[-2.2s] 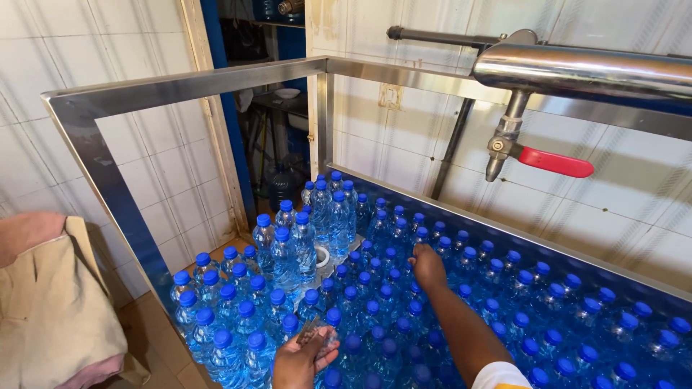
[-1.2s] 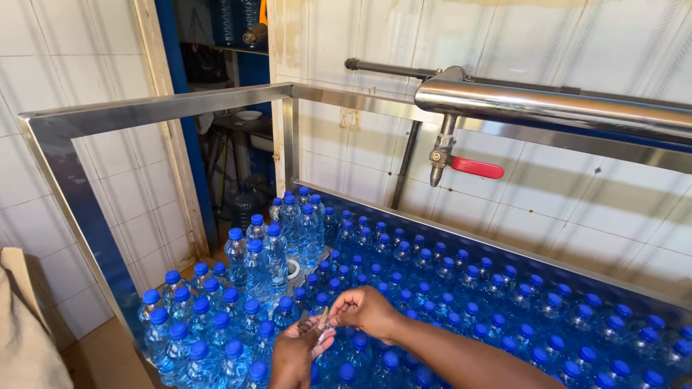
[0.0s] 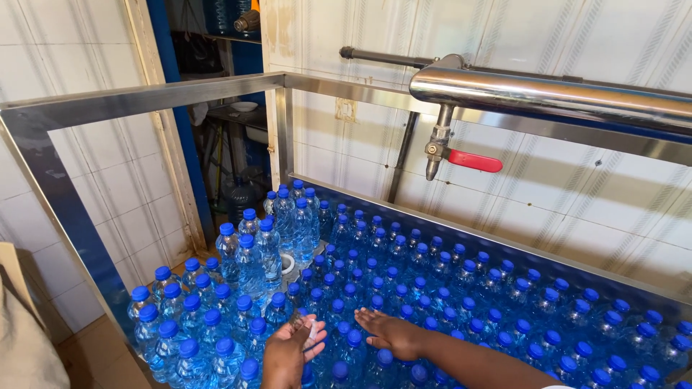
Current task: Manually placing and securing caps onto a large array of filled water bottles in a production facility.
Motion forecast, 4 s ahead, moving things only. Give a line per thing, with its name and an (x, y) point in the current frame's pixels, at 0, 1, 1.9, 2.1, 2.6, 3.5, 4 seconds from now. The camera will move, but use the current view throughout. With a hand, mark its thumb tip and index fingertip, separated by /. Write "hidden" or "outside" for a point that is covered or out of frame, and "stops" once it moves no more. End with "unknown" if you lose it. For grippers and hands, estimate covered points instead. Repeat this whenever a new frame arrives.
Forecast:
small stack of clear plastic cap seals: (304, 326) (311, 339) (298, 334) (301, 333) (312, 333) hidden hidden
left hand: (308, 319)/(314, 318) (324, 329)/(325, 330) (302, 325)/(309, 321) (310, 325)/(309, 319) (320, 326)/(313, 325) (316, 335)/(318, 326) (307, 342)/(309, 335)
right hand: (364, 341)/(353, 316) (332, 342)/(322, 342) (381, 298)/(376, 296) (372, 296)/(374, 290) (329, 324)/(326, 316) (385, 289)/(375, 286) (373, 278)/(374, 280)

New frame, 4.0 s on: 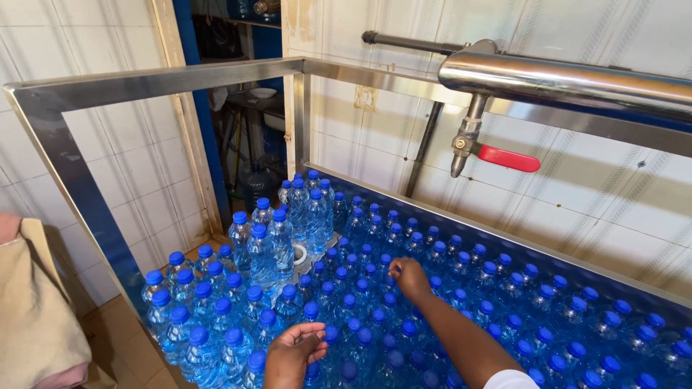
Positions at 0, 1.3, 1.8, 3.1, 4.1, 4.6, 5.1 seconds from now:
thick stack of printed plastic cap seals: hidden hidden hidden outside (311, 343) (329, 321) (324, 346)
single clear plastic cap seal: hidden hidden hidden hidden (331, 326) (375, 296) hidden
left hand: (320, 332)/(322, 325) outside unknown
right hand: (388, 272)/(389, 274) outside unknown

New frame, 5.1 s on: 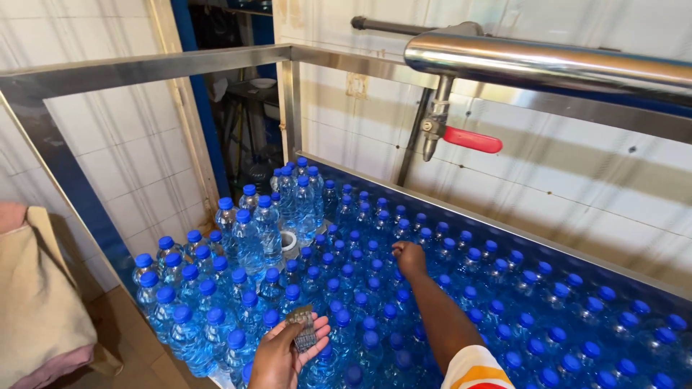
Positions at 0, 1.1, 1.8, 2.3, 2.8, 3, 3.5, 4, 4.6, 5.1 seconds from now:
thick stack of printed plastic cap seals: (302, 327) (322, 319) (335, 337) (334, 330) (328, 323) (326, 317) (328, 323) (328, 330) (321, 331) (318, 331)
left hand: (300, 318)/(313, 314) (339, 317)/(336, 309) (353, 326)/(348, 324) (334, 323)/(341, 315) (341, 322)/(329, 309) (337, 318)/(332, 308) (342, 322)/(341, 313) (344, 329)/(340, 319) (322, 320)/(332, 319) (321, 322)/(329, 317)
right hand: (396, 248)/(391, 244) (342, 317)/(344, 314) (397, 296)/(394, 288) (385, 306)/(388, 302) (372, 305)/(360, 291) (337, 328)/(347, 308) (345, 326)/(345, 319) (370, 312)/(352, 317) (374, 315)/(366, 313) (367, 325)/(360, 316)

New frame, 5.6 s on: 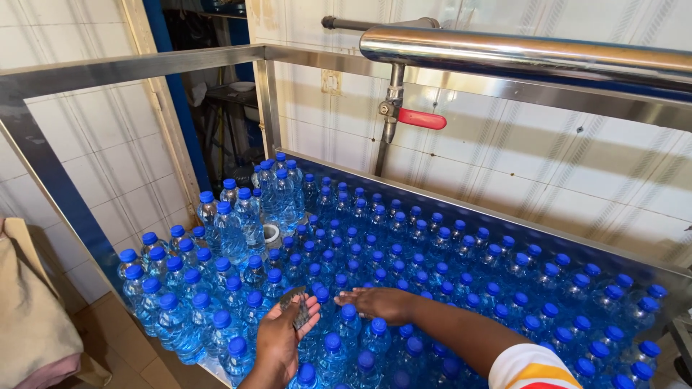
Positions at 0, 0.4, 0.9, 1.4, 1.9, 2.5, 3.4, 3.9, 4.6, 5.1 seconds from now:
thick stack of printed plastic cap seals: (295, 306) (306, 312) (370, 334) (423, 342) (454, 363) (343, 283) (332, 281) (338, 279) (339, 283) (332, 284)
left hand: (296, 297)/(304, 293) (307, 300)/(316, 296) (369, 332)/(380, 329) (429, 346)/(429, 329) (469, 371)/(464, 356) (351, 282)/(350, 277) (333, 275)/(336, 271) (346, 278)/(341, 273) (344, 279)/(342, 277) (335, 275)/(336, 274)
right hand: (357, 316)/(334, 303) (408, 266)/(399, 236) outside outside (477, 381)/(484, 362) (365, 273)/(365, 275) (380, 275)/(369, 261) (344, 278)/(345, 265) (349, 280)/(348, 278) (380, 258)/(374, 258)

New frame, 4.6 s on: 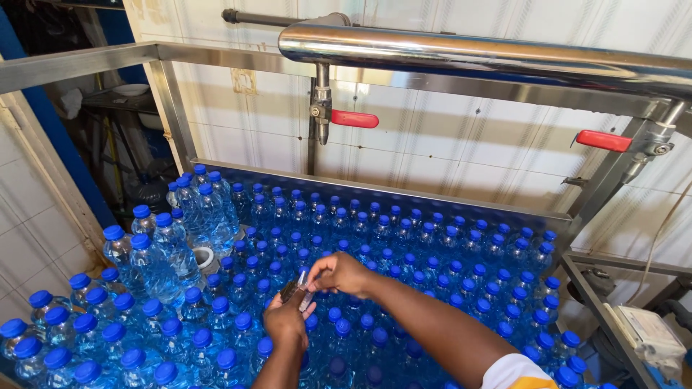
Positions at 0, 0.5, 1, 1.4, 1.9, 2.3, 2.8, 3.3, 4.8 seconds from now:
thick stack of printed plastic cap seals: (296, 292) (290, 294) (290, 293) (290, 292) (344, 276) outside outside outside (295, 315)
left hand: (301, 286)/(298, 284) (291, 285)/(292, 282) (289, 286)/(290, 282) (288, 286)/(290, 281) (349, 275)/(350, 264) outside outside unknown
right hand: (309, 287)/(307, 285) (330, 255)/(325, 256) (310, 269)/(313, 248) (312, 283)/(313, 254) (361, 284)/(364, 270) outside outside unknown

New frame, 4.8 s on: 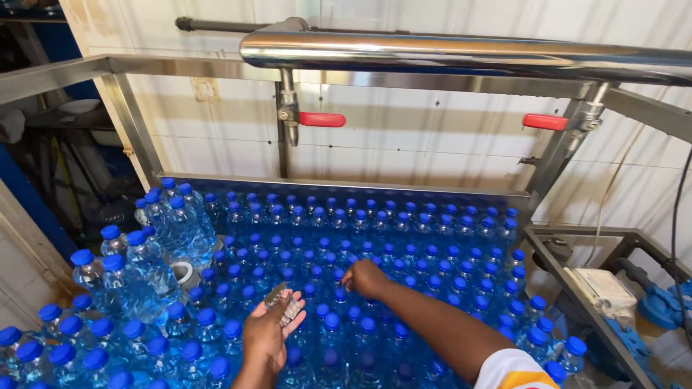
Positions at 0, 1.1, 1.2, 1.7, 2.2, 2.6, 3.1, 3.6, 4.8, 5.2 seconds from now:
thick stack of printed plastic cap seals: (283, 305) (289, 289) (294, 290) (297, 299) (278, 315) (282, 314) (305, 305) (316, 309) stops
left hand: (286, 293)/(288, 290) (295, 288)/(294, 281) (297, 290)/(297, 282) (305, 295)/(303, 288) (282, 307)/(281, 301) (286, 308)/(285, 301) (309, 298)/(306, 293) (326, 299)/(321, 296) (314, 300)/(310, 297) (321, 301)/(318, 296)
right hand: (347, 289)/(341, 285) (296, 294)/(297, 280) (305, 285)/(302, 280) (318, 289)/(306, 292) (318, 312)/(315, 306) (324, 315)/(309, 316) (314, 305)/(310, 288) (333, 296)/(337, 292) (363, 316)/(334, 312) (324, 299)/(322, 297)

